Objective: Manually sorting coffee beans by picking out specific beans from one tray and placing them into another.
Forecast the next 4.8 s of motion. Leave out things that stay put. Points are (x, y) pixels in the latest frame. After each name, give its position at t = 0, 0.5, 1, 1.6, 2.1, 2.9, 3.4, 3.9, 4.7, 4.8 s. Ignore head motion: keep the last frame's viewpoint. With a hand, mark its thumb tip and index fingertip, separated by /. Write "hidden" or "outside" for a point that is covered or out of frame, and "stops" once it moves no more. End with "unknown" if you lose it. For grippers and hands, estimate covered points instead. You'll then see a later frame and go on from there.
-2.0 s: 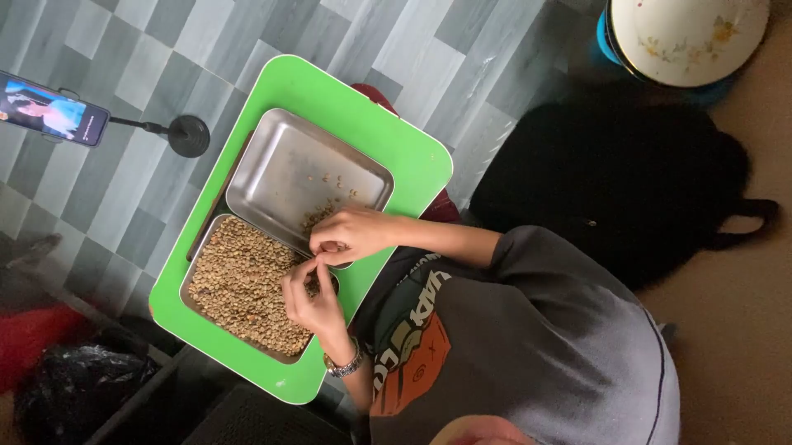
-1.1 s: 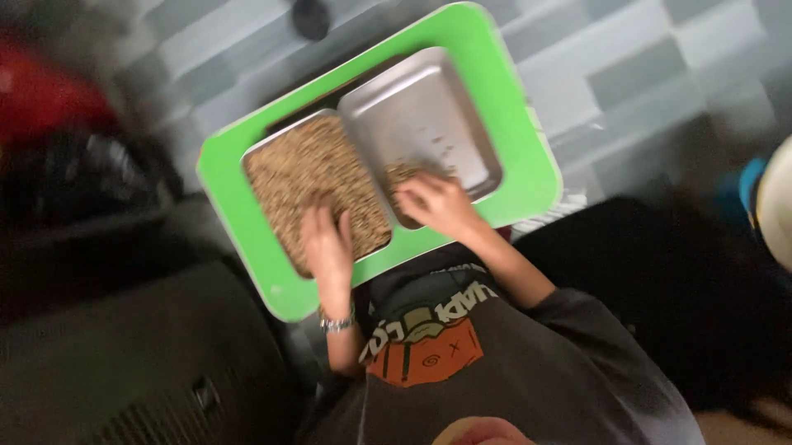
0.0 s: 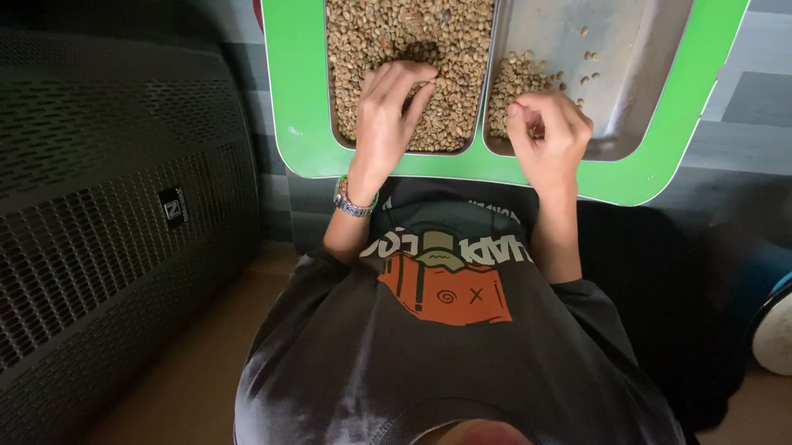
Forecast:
small tan coffee bean: (436, 78) (420, 122) (463, 133) (472, 139) hidden hidden hidden hidden hidden hidden
small tan coffee bean: hidden hidden hidden hidden hidden (423, 123) (469, 134) (473, 135) hidden hidden
left hand: (434, 86)/(433, 73) (420, 123)/(420, 113) (466, 135)/(468, 119) (461, 136)/(469, 119) (418, 130)/(399, 121) (419, 123)/(422, 128) (472, 138)/(467, 144) (470, 141)/(471, 140) (419, 126)/(394, 103) (419, 129)/(396, 106)
right hand: (515, 104)/(520, 103) (477, 126)/(480, 131) (466, 142)/(467, 139) (472, 134)/(476, 134) (497, 122)/(493, 126) (471, 132)/(478, 121) (473, 132)/(470, 128) (474, 131)/(476, 130) (483, 129)/(481, 136) (483, 129)/(481, 136)

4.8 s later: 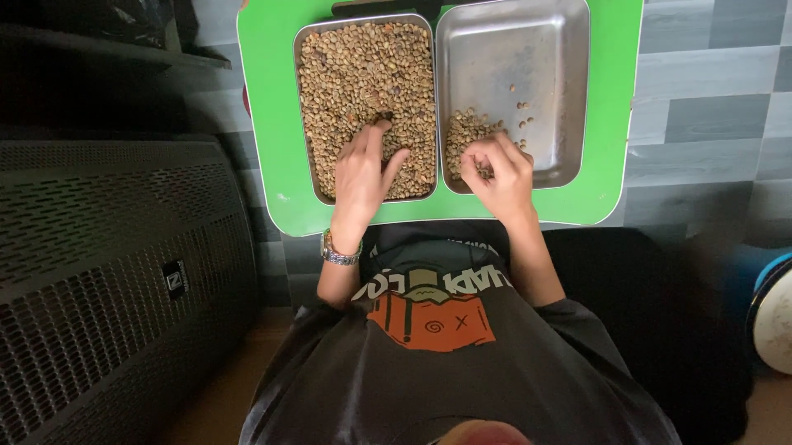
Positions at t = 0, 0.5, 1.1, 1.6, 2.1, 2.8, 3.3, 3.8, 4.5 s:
small tan coffee bean: hidden (400, 142) (446, 157) (457, 153) hidden hidden hidden hidden hidden
small tan coffee bean: hidden hidden hidden hidden hidden hidden hidden (401, 135) (458, 153)
left hand: (409, 147)/(389, 125) (403, 142)/(395, 140) (453, 161)/(439, 161) (456, 155)/(455, 164) (431, 149)/(433, 147) (408, 142)/(396, 133) (403, 138)/(399, 136) (399, 135)/(399, 137) (465, 160)/(451, 160)

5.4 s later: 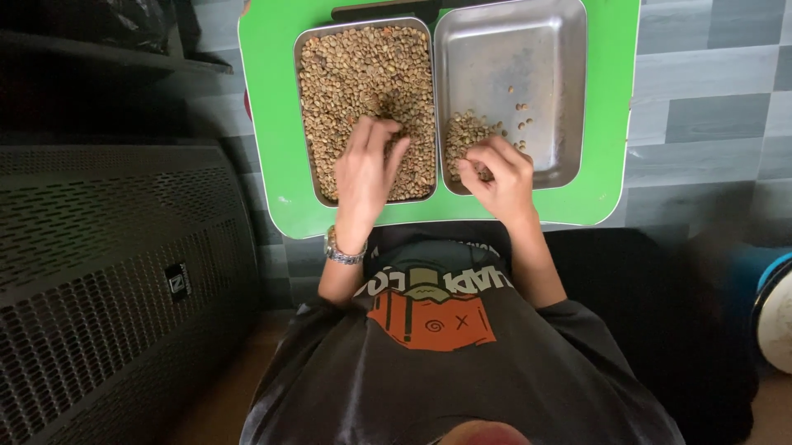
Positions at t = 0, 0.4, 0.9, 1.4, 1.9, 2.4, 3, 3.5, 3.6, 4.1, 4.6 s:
small tan coffee bean: hidden hidden (403, 139) (448, 157) (451, 158) hidden hidden hidden hidden hidden hidden
small tan coffee bean: hidden hidden hidden hidden hidden hidden hidden (408, 145) (419, 148) (455, 158) (454, 160)
left hand: (406, 135)/(396, 134) (406, 144)/(396, 138) (402, 142)/(400, 144) (447, 157)/(445, 159) (449, 160)/(448, 161) (423, 150)/(420, 145) (401, 145)/(395, 142) (407, 145)/(401, 149) (417, 148)/(411, 153) (459, 163)/(458, 164) (445, 163)/(443, 159)
right hand: (459, 153)/(467, 159) (462, 153)/(474, 166) (460, 151)/(474, 165) (455, 151)/(453, 151) (459, 152)/(453, 156) (461, 150)/(463, 150) stops

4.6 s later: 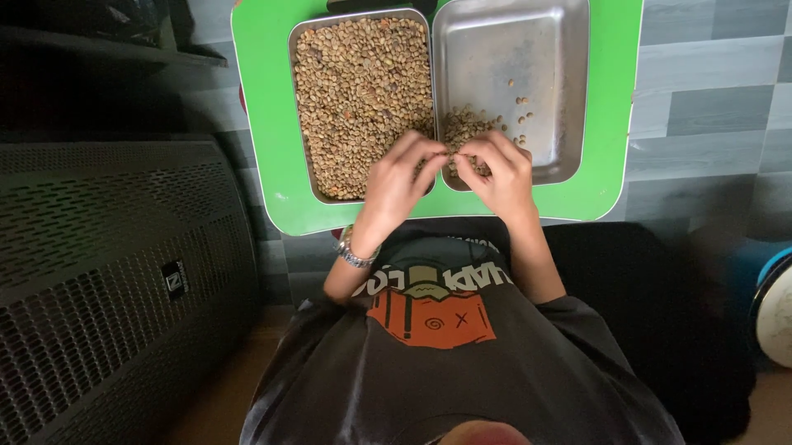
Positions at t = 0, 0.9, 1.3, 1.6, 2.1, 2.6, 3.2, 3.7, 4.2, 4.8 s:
small tan coffee bean: hidden hidden hidden (400, 139) (445, 147) (458, 145) (462, 143) hidden hidden hidden
left hand: (444, 157)/(442, 153) (386, 147)/(375, 132) (392, 137)/(387, 138) (400, 138)/(392, 141) (445, 151)/(442, 156) (459, 152)/(455, 148) (460, 147)/(460, 144) (436, 143)/(437, 147) (375, 117)/(366, 112) (385, 144)/(381, 140)
right hand: (461, 146)/(462, 149) (460, 149)/(468, 152) (454, 143)/(465, 152) (454, 142)/(466, 149) (449, 146)/(448, 147) (458, 141)/(460, 146) (463, 140)/(466, 144) (469, 135)/(472, 138) stops

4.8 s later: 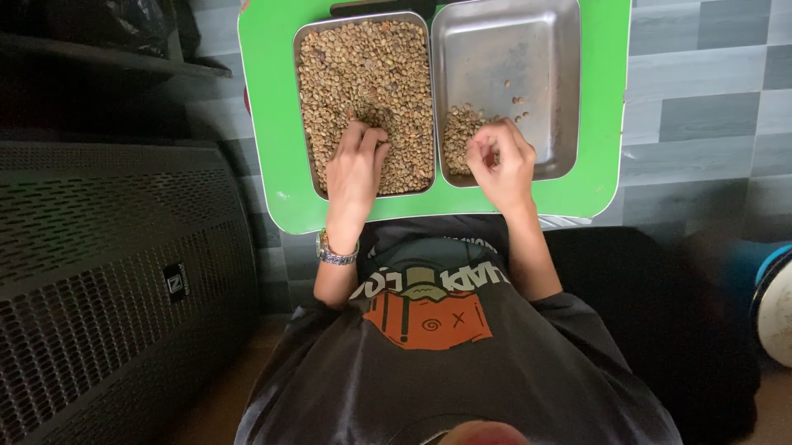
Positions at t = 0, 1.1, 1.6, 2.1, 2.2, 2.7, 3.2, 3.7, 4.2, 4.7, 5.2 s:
small tan coffee bean: hidden (437, 146) (457, 147) hidden hidden hidden hidden hidden hidden hidden hidden
small tan coffee bean: hidden hidden hidden hidden hidden hidden (397, 149) (450, 148) (458, 149) hidden hidden
left hand: (387, 144)/(382, 141) (440, 150)/(435, 140) (457, 151)/(457, 136) (434, 150)/(433, 133) (414, 147)/(406, 131) (399, 153)/(392, 144) (396, 152)/(394, 145) (450, 148)/(449, 146) (453, 150)/(459, 145) (440, 159)/(440, 152) (336, 154)/(340, 142)
right hand: (476, 136)/(477, 139) (451, 148)/(461, 147) (456, 145)/(458, 146) (463, 141)/(464, 146) (464, 142)/(470, 145) (469, 139)/(470, 145) (463, 140)/(468, 145) (452, 149)/(459, 146) (460, 144)/(459, 148) (470, 138)/(467, 145) (468, 148)/(467, 148)

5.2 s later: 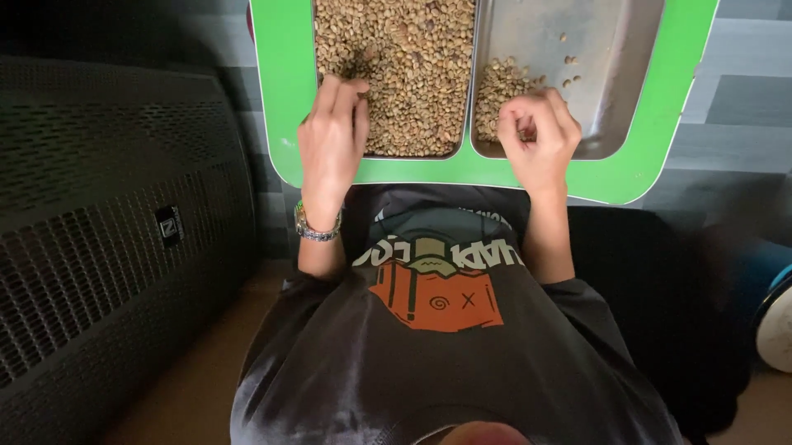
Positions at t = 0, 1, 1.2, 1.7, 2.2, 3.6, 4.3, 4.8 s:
small tan coffee bean: hidden hidden hidden (402, 98) (462, 102) hidden hidden hidden
small tan coffee bean: hidden hidden hidden hidden hidden hidden (437, 110) (487, 107)
left hand: (357, 103)/(363, 89) (393, 93)/(400, 97) (390, 97)/(400, 99) (392, 95)/(400, 98) (454, 101)/(457, 105) (415, 120)/(405, 114) (433, 109)/(430, 116) (488, 108)/(481, 111)
right hand: (508, 110)/(508, 111) (504, 100)/(504, 106) (505, 98)/(504, 103) (505, 101)/(504, 105) (488, 107)/(500, 106) (518, 100)/(513, 112) (499, 103)/(506, 103) (495, 106)/(489, 108)

